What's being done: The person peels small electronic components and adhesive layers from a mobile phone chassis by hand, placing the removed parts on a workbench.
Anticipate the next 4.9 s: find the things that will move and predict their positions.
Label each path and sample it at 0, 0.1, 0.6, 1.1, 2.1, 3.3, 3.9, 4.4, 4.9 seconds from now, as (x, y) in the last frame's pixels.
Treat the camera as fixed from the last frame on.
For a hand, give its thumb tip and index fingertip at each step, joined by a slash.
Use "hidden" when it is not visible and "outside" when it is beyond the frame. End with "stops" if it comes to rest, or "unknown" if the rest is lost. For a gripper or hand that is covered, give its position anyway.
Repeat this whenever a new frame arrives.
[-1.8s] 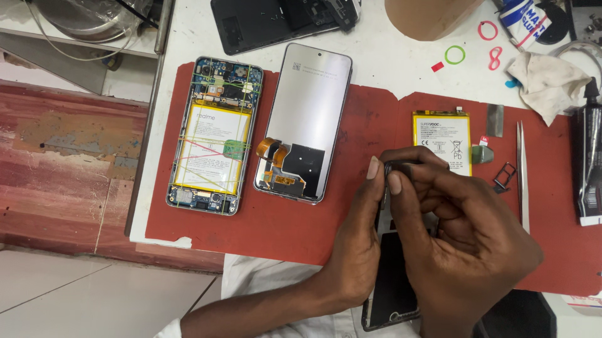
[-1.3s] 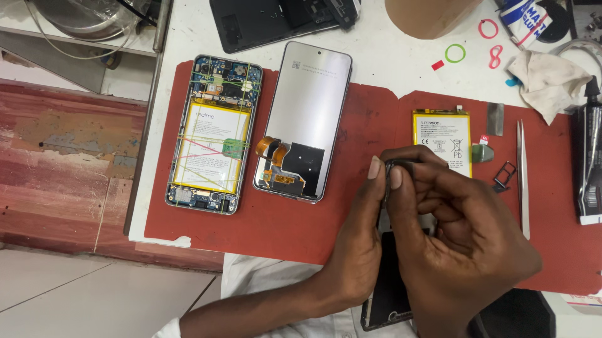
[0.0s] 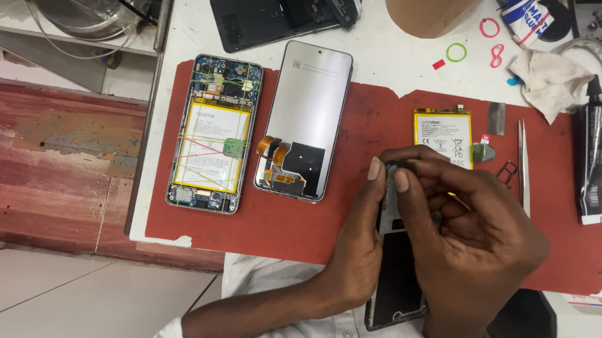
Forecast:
black and silver phone chassis frame: (403, 244) (402, 244) (398, 244) (401, 245) (401, 236) (399, 218) (406, 211) (399, 215) (395, 219)
small dark scraper blade: (391, 169) (390, 169) (385, 167) (389, 167) hidden (414, 136) (367, 162) (380, 155) (369, 160)
left hand: (386, 215)/(379, 160) (386, 210)/(381, 160) (384, 215)/(372, 159) (377, 228)/(373, 170) (345, 161)/(418, 142) (352, 185)/(380, 146) (362, 187)/(389, 162) (335, 161)/(408, 135) (341, 165)/(408, 143)
right hand: (410, 170)/(426, 161) (405, 172)/(423, 161) (394, 172)/(414, 160) (402, 171)/(421, 167) (454, 176)/(471, 167) (421, 148)/(435, 134) (379, 166)/(393, 147) (383, 165)/(401, 147) (380, 170)/(395, 151)

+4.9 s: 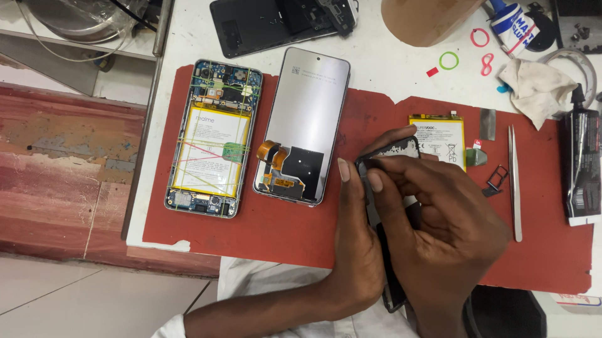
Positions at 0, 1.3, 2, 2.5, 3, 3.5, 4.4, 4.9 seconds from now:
black and silver phone chassis frame: (395, 221) (401, 240) (398, 246) (397, 246) (393, 248) stops
small dark scraper blade: (370, 163) (389, 162) (381, 178) (383, 179) (376, 194) (383, 183) (377, 192) (380, 181)
left hand: (342, 168)/(406, 147) (354, 167)/(406, 165) (359, 165)/(406, 170) (359, 167)/(408, 173) (361, 161)/(409, 174) (362, 165)/(410, 171) (363, 162)/(409, 182) (360, 164)/(405, 177)
right hand: (380, 173)/(395, 155) (398, 168)/(414, 149) (389, 181)/(397, 157) (389, 182)/(396, 159) (393, 197)/(394, 174) (392, 185)/(400, 165) (390, 192)/(390, 168) (389, 186)/(397, 168)

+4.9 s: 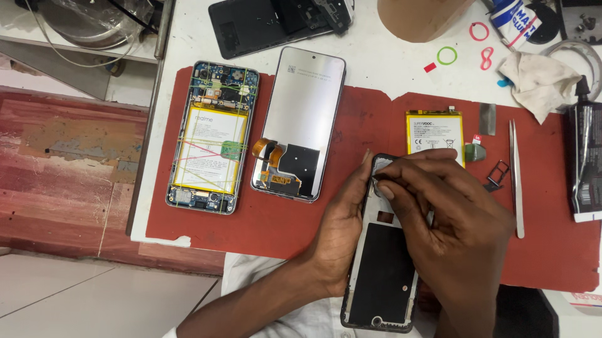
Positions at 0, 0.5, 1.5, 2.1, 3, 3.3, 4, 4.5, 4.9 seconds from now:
small dark scraper blade: (377, 178) (374, 179) (376, 179) (371, 192) (380, 180) (375, 183) (373, 196) (374, 191) (378, 189)
left hand: (358, 162)/(404, 175) (359, 163)/(415, 173) (356, 162)/(412, 172) (358, 160)/(413, 171) (361, 158)/(422, 170) (359, 162)/(418, 174) (358, 163)/(408, 171) (358, 159)/(412, 175) (359, 159)/(414, 176)
right hand: (386, 184)/(393, 165) (386, 186)/(396, 163) (386, 184)/(395, 162) (386, 194)/(390, 176) (393, 184)/(400, 165) (389, 187)/(396, 171) (385, 195)/(394, 178) stops

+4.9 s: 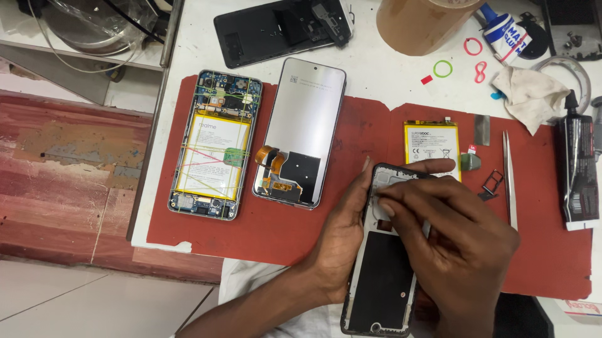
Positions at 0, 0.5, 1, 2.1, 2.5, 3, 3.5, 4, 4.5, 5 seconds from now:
black and silver phone chassis frame: (388, 251) (388, 251) (391, 252) (391, 250) (391, 252) (398, 242) (397, 239) stops
small dark scraper blade: (378, 195) (377, 186) (372, 206) (378, 196) (378, 213) (390, 198) (403, 181) (391, 180) (389, 183) (382, 185)
left hand: (360, 166)/(413, 183) (356, 172)/(405, 175) (359, 168)/(413, 182) (359, 171)/(411, 180) (359, 174)/(421, 178) (371, 160)/(431, 180) (368, 171)/(408, 178) (370, 169)/(408, 186) (367, 171)/(407, 180) (370, 164)/(418, 180)
right hand: (388, 200)/(396, 183) (386, 189)/(395, 169) (381, 213)/(392, 193) (388, 202)/(398, 183) (388, 217)/(399, 201) (430, 204)/(440, 183) (416, 195)/(427, 171) (403, 192)/(414, 169) (402, 198)/(412, 176) (395, 197)/(402, 177)

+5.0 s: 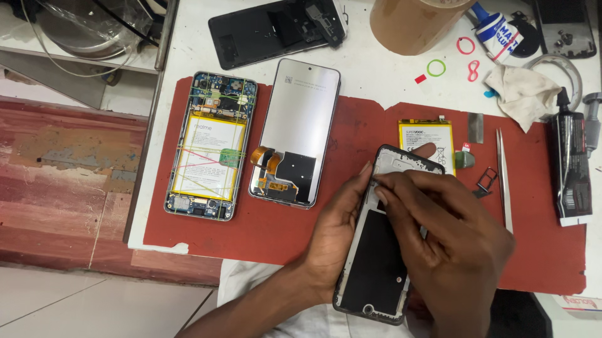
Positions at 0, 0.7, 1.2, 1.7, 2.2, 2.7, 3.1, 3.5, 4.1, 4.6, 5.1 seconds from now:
small dark scraper blade: (376, 182) (376, 185) (375, 183) (380, 187) (370, 197) (379, 185) (368, 202) (381, 192) (374, 189) (381, 190) (374, 192)
left hand: (364, 163)/(411, 177) (360, 173)/(399, 186) (360, 170)/(407, 185) (364, 171)/(406, 186) (361, 168)/(412, 182) (360, 173)/(401, 184) (358, 173)/(406, 187) (362, 173)/(406, 192) (362, 168)/(407, 183) stops
right hand: (389, 194)/(395, 174) (387, 191)/(396, 174) (386, 193)/(395, 175) (389, 192)/(395, 176) (379, 203)/(387, 186) (387, 190)/(396, 176) (379, 210)/(385, 192) (391, 198)/(399, 182) (384, 199)/(395, 184) (392, 196)/(399, 179) (385, 199)/(392, 182)

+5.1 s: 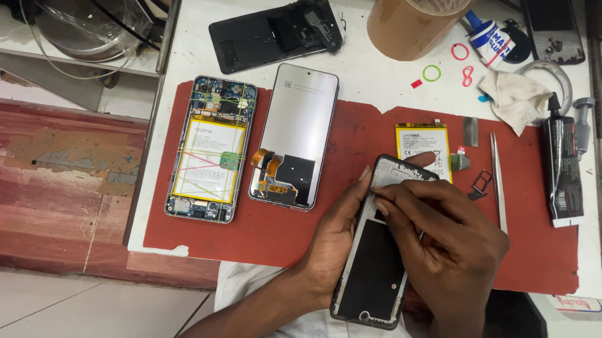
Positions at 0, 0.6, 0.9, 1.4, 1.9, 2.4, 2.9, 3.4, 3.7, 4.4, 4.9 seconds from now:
black and silver phone chassis frame: (384, 242) (383, 243) (384, 244) (383, 245) (381, 247) (391, 254) (383, 244) stops
left hand: (361, 174)/(406, 189) (358, 177)/(399, 190) (359, 176)/(397, 190) (357, 177)/(410, 196) (351, 174)/(420, 171) (362, 169)/(434, 180) (352, 177)/(409, 158) (352, 170)/(412, 164) (352, 173)/(417, 187) (351, 174)/(408, 161) (356, 173)/(409, 185)
right hand: (385, 201)/(392, 184) (384, 204)/(392, 189) (384, 204)/(394, 193) (396, 244)/(396, 235) (497, 272)/(512, 251) (529, 226)/(539, 214) (543, 214)/(545, 205) (444, 225)/(438, 193) (386, 205)/(395, 186) (372, 208)/(380, 189) (382, 206)/(387, 184)

